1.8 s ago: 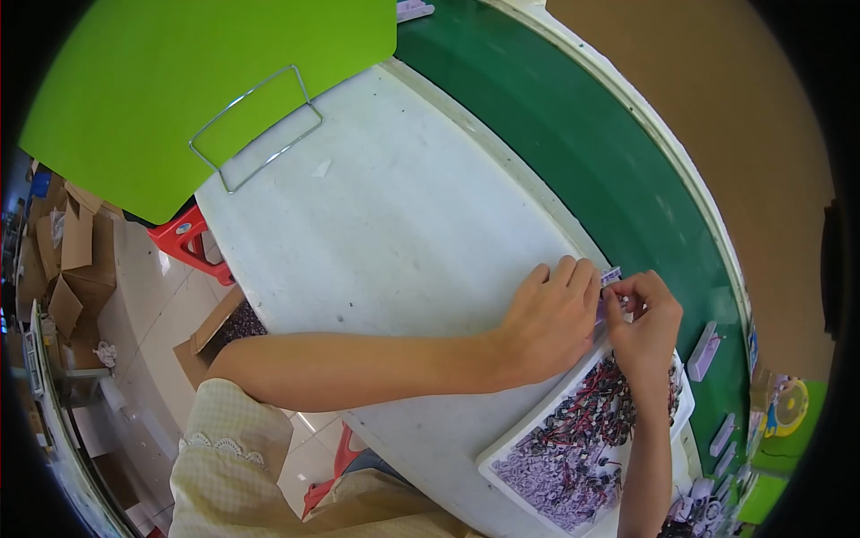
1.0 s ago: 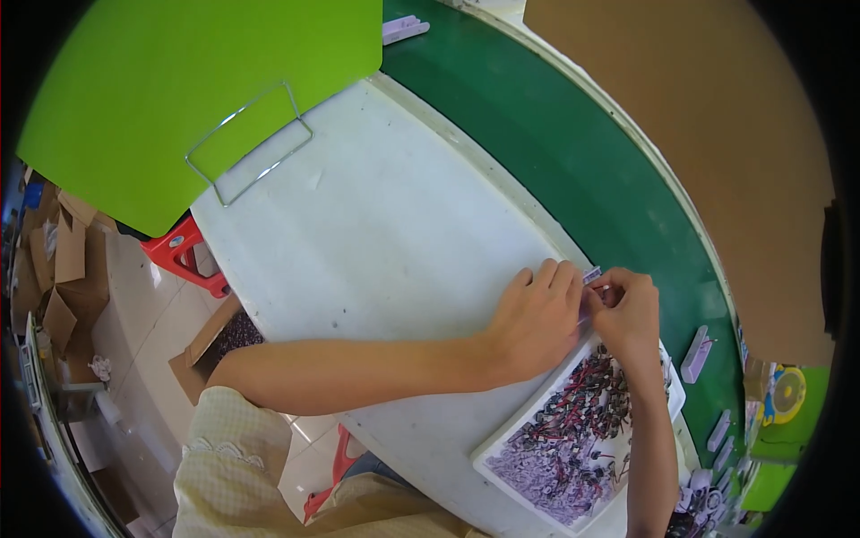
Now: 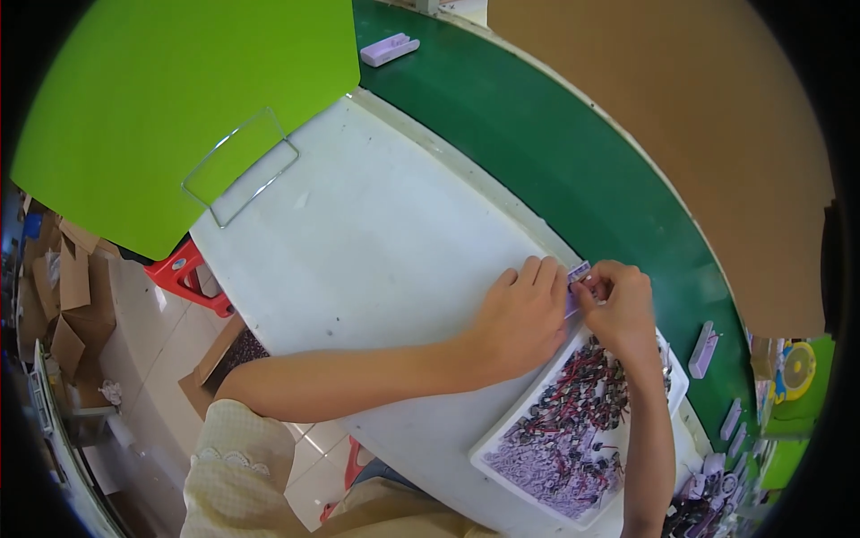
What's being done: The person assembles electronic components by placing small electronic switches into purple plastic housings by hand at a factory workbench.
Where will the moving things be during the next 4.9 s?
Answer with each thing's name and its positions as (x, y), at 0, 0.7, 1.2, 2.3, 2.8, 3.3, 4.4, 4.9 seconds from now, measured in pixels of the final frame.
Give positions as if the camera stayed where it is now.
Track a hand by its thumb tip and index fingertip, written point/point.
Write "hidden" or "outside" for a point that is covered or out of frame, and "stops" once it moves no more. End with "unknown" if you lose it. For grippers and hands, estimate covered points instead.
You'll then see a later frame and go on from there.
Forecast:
purple plastic housing: (574, 288) (578, 283) (573, 283) (575, 284) (577, 292) (602, 307) (740, 354) (740, 354)
small switch with red wires: (583, 281) (590, 281) (580, 281) (578, 285) (580, 286) hidden (746, 347) (746, 347)
left hand: (553, 320)/(557, 277) (552, 320)/(555, 289) (550, 319)/(554, 282) (552, 320)/(558, 276) (552, 319)/(562, 273) (534, 314)/(549, 271) (589, 214)/(579, 193) (501, 152)/(505, 135)
right hand: (580, 291)/(590, 292) (585, 289)/(594, 288) (580, 290)/(591, 292) (583, 296)/(593, 295) (604, 314)/(612, 295) (633, 428)/(645, 411) (598, 450)/(605, 437) (659, 450)/(668, 443)

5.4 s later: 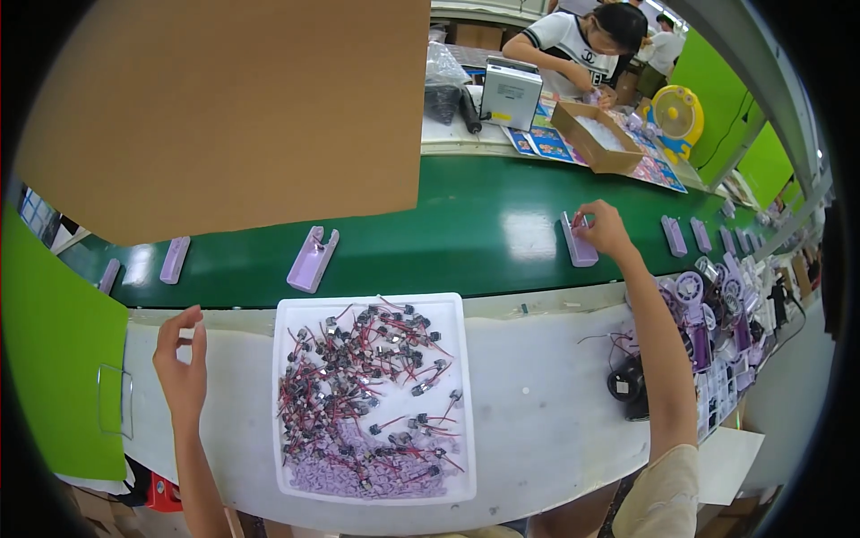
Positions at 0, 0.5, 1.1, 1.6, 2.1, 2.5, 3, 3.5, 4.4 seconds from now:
purple plastic housing: (579, 239) (533, 294) (494, 370) (483, 366) (485, 321) (580, 233) (589, 235) (558, 255) (558, 255)
purple plastic housing: (175, 260) (175, 260) (175, 260) (175, 260) (175, 260) (175, 260) (226, 244) (258, 310) (276, 344)
small switch with red wires: hidden hidden hidden hidden hidden hidden hidden (445, 334) (305, 335)
left hand: (198, 328)/(195, 311) (501, 396)/(478, 302) (483, 394)/(502, 343) (474, 401)/(488, 346) (496, 359)/(489, 315) (255, 261)/(236, 241) (226, 256)/(204, 241) (254, 323)/(231, 298) (271, 369)/(240, 342)
right hand: (578, 233)/(577, 223) (557, 272)/(557, 251) (539, 341)/(543, 334) (534, 347)/(533, 329) (517, 307)/(504, 268) (589, 220)/(581, 184) (596, 225)/(591, 195) (464, 340)/(456, 326) (317, 342)/(312, 332)

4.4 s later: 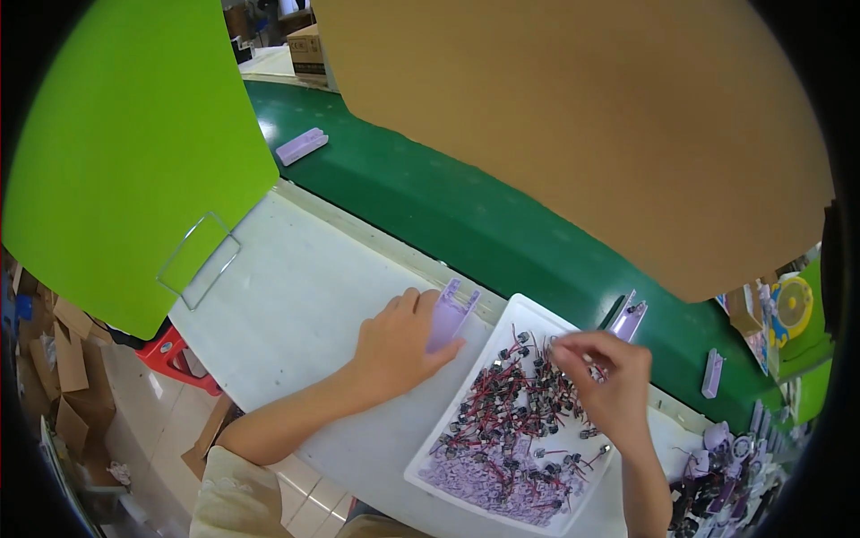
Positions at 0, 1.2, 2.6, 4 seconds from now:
small switch with red wires: (551, 343) (488, 309) (497, 309) (483, 311)
left hand: (456, 343)/(434, 297) (480, 343)/(449, 314) stops
right hand: (559, 356)/(560, 345) (487, 311)/(487, 306) (491, 311)/(492, 307) (484, 312)/(482, 304)

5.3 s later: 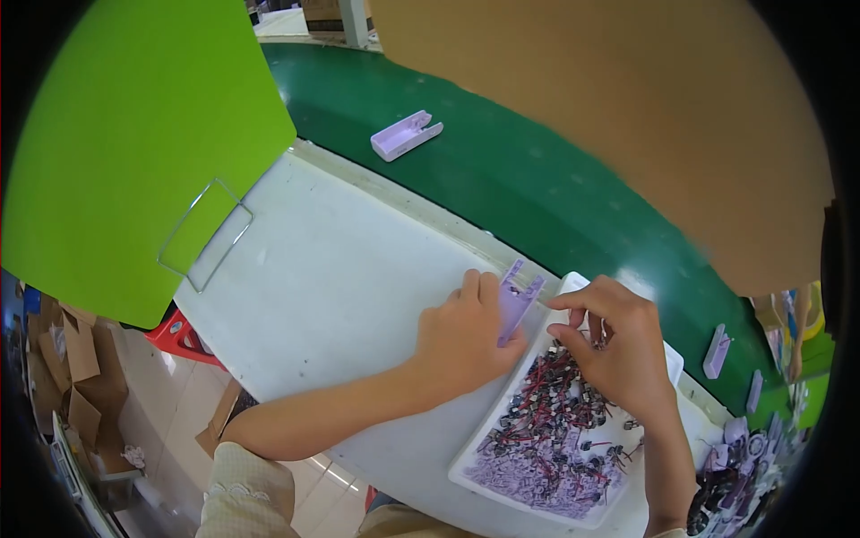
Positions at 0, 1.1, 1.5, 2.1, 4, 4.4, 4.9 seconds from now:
purple plastic housing: (515, 300) (516, 295) (491, 246) (552, 204) stops
purple plastic housing: hidden hidden hidden hidden (700, 387) (692, 387) (656, 458)
small switch with red wires: (517, 286) (523, 282) (499, 235) (560, 194) stops
small switch with red wires: hidden hidden hidden hidden (697, 389) (683, 416) (652, 462)
left hand: (515, 329)/(487, 300) (514, 325)/(484, 298) (513, 273)/(489, 247) (564, 195)/(527, 158) (617, 489)/(619, 476) (640, 476)/(636, 465) (612, 529)/(614, 520)
right hand: (560, 329)/(561, 307) (537, 294)/(539, 284) (629, 394)/(638, 369) (633, 421)/(645, 397) (719, 392)/(727, 375) (698, 385)/(696, 373) (645, 484)/(658, 478)

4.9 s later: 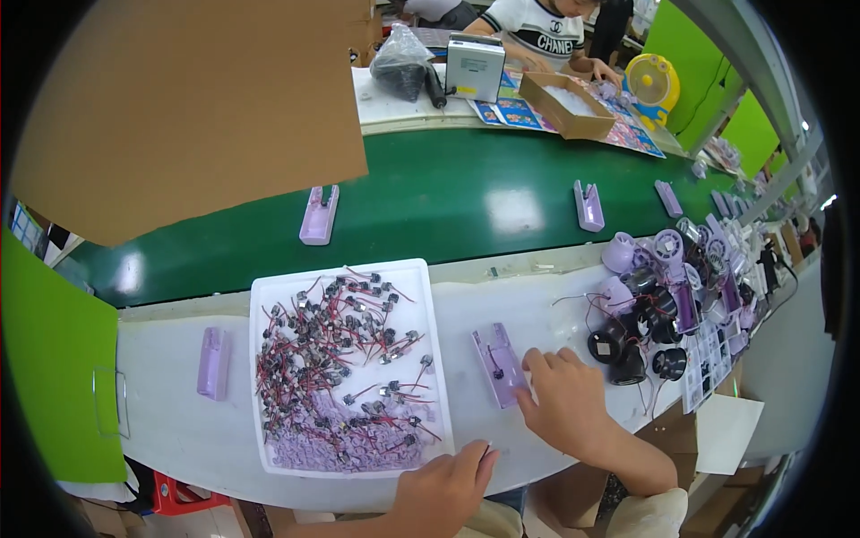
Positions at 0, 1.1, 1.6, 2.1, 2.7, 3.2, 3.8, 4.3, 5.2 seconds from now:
purple plastic housing: (500, 364) (489, 355) (489, 355) (489, 355) (500, 369) (501, 368) (501, 369) (548, 215) (558, 211)
small switch with red wires: (497, 371) (494, 406) (496, 409) (502, 413) (496, 351) (493, 354) (495, 353) hidden hidden
left hand: (497, 464)/(486, 455) (499, 419)/(489, 402) (496, 427)/(492, 408) (504, 431)/(500, 413) (508, 407)/(483, 392) (509, 410)/(488, 394) (502, 409)/(488, 391) (425, 427)/(418, 406) (375, 430)/(376, 396)
right hand: (525, 392)/(535, 378) (498, 408)/(498, 393) (504, 411)/(498, 395) (518, 422)/(508, 409) (510, 360)/(500, 350) (507, 361)/(498, 354) (519, 369)/(519, 323) (564, 210)/(565, 183) (530, 203)/(531, 184)

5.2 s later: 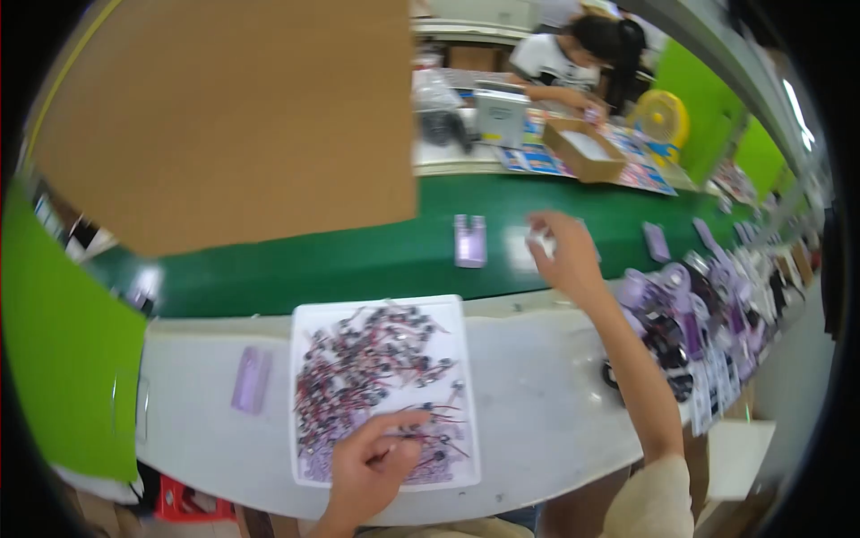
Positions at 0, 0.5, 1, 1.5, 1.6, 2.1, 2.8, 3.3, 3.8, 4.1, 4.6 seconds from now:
purple plastic housing: (250, 379) (250, 379) (250, 379) (250, 379) (250, 379) (250, 379) (250, 380) (264, 386) stops
small switch with red wires: hidden (393, 446) (394, 433) (406, 432) (400, 431) (381, 417) (280, 367) (270, 357) stops
left hand: (403, 439)/(403, 412) (348, 422)/(400, 384) (397, 445)/(395, 394) (399, 445)/(404, 426) (391, 441)/(397, 427) (378, 431)/(382, 421) (259, 394)/(239, 381) (262, 361)/(261, 379) (262, 361)/(260, 378) (261, 359)/(260, 376) (264, 359)/(267, 374)
right hand: (539, 242)/(540, 225) (411, 452)/(393, 435) (407, 437)/(394, 416) (408, 445)/(394, 418) (404, 442)/(390, 419) (388, 430)/(375, 410) (285, 365)/(283, 359) stops

